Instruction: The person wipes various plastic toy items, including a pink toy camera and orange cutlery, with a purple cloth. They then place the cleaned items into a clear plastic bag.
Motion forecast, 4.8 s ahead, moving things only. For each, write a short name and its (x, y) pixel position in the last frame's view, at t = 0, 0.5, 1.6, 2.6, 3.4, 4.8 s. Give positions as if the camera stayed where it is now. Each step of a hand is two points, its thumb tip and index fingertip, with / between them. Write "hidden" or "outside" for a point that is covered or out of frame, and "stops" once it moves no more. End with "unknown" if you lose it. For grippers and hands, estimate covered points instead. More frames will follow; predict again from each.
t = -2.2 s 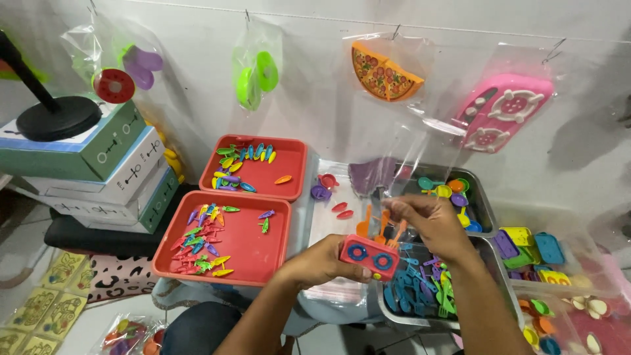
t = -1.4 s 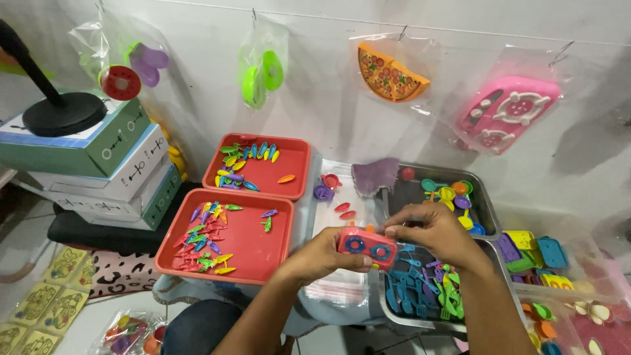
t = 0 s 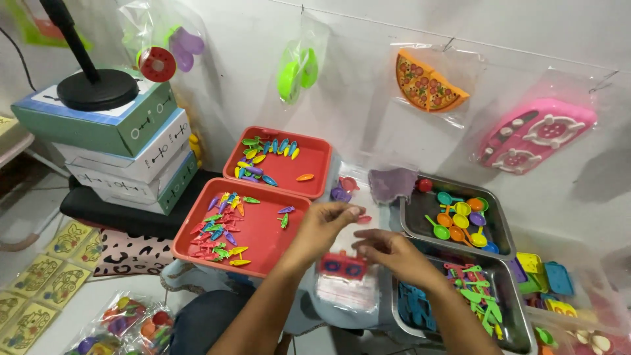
pink toy stove (camera-like) with blue circles: (343, 268) (338, 255) (331, 250) (342, 243) (375, 252) (356, 302)
clear plastic bag: (350, 227) (343, 217) (339, 207) (353, 200) (374, 218) (368, 263)
orange toy cutlery: (343, 253) (336, 239) (328, 235) hidden hidden (359, 285)
pair of small pink toy shoes: (363, 217) (363, 217) (359, 217) (398, 210) (413, 220) (429, 218)
left hand: (359, 213)/(363, 205) (341, 201)/(343, 204) (332, 202)/(335, 198) (353, 207)/(362, 207) (374, 221)/(382, 209) (379, 223)/(388, 219)
right hand: (363, 247)/(358, 240) (375, 216)/(371, 207) (357, 208)/(357, 201) (409, 217)/(414, 204) (424, 236)/(416, 217) (433, 225)/(431, 215)

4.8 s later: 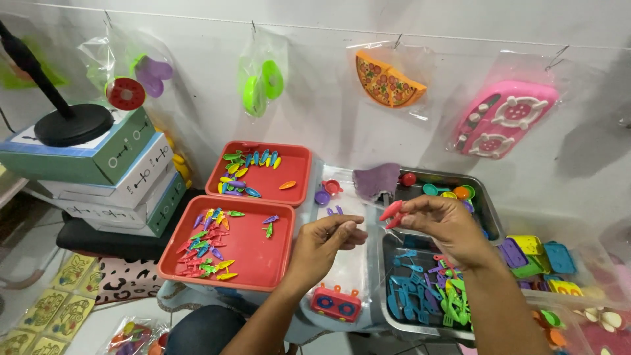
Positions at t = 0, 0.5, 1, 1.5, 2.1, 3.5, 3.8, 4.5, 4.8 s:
pair of small pink toy shoes: (392, 214) (393, 217) (390, 211) (393, 210) (384, 216) (373, 217) (378, 215) (372, 221) (371, 223)
left hand: (351, 224)/(361, 219) (350, 224)/(360, 219) (366, 240)/(368, 228) (366, 240)/(367, 227) (364, 241)/(364, 224) (362, 237)/(362, 221) (361, 235)/(361, 220) (364, 238)/(364, 221) (360, 233)/(362, 219)
right hand: (403, 220)/(400, 211) (402, 223)/(401, 208) (399, 223)/(401, 210) (395, 222)/(398, 208) (394, 230)/(398, 216) (382, 227)/(382, 216) (387, 223)/(387, 214) (372, 238)/(370, 208) (369, 238)/(367, 214)

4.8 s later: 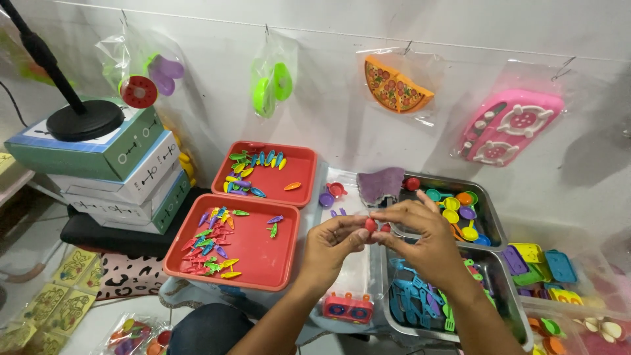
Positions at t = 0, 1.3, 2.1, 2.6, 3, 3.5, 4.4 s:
pink toy stove (camera-like) with blue circles: (348, 309) (365, 271) (360, 272) (370, 267) (371, 264) (373, 250) (377, 248)
clear plastic bag: (355, 268) (383, 225) (375, 231) (380, 219) (372, 208) (390, 200) (385, 223)
pair of small pink toy shoes: (377, 226) (371, 253) (370, 245) (374, 242) (366, 251) (365, 238) (367, 241)
left hand: (365, 235)/(367, 221) (371, 265)/(374, 259) (362, 264)/(370, 247) (366, 281)/(377, 253) (361, 272)/(370, 250) (366, 261)/(371, 241) (371, 258)/(375, 245)
right hand: (374, 241)/(372, 216) (394, 220)/(393, 202) (383, 236)/(378, 226) (385, 229)/(382, 220) (379, 237)/(378, 226) (382, 236)/(382, 223) (383, 229)/(383, 218)

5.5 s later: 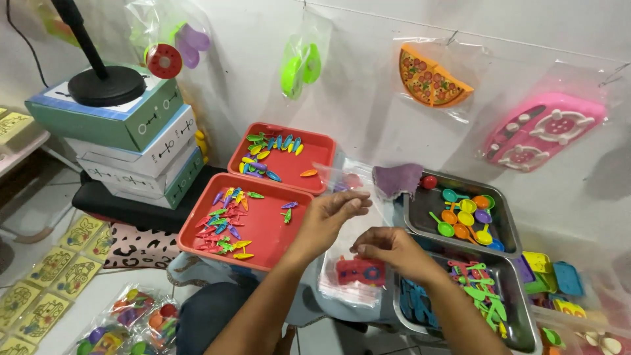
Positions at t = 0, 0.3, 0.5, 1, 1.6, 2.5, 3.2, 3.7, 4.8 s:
pink toy stove (camera-like) with blue circles: (361, 272) (346, 259) (347, 261) (337, 263) (349, 277) (368, 299) (371, 298) (366, 296) (378, 260)
clear plastic bag: (353, 225) (349, 219) (348, 225) (341, 227) (403, 245) (380, 257) (382, 262) (378, 258) (385, 231)
pair of small pink toy shoes: (348, 271) (336, 261) (336, 262) (328, 266) hidden hidden hidden hidden hidden
pair of small purple toy shoes: hidden hidden hidden hidden (442, 287) (436, 224) (405, 228) (404, 222) (413, 212)
left hand: (359, 203)/(368, 196) (356, 202)/(359, 193) (351, 196)/(358, 194) (341, 191)/(351, 185) (398, 245)/(408, 236) (397, 244)/(396, 229) (396, 241)/(397, 230) (389, 225)/(391, 217) (385, 233)/(388, 226)
right hand: (361, 252)/(356, 245) (381, 207)/(377, 201) (365, 209)/(362, 200) (370, 216)/(368, 200) (444, 292)/(446, 279) (443, 223)/(439, 218) (412, 232)/(410, 226) (407, 229)/(418, 190) (395, 243)/(397, 224)

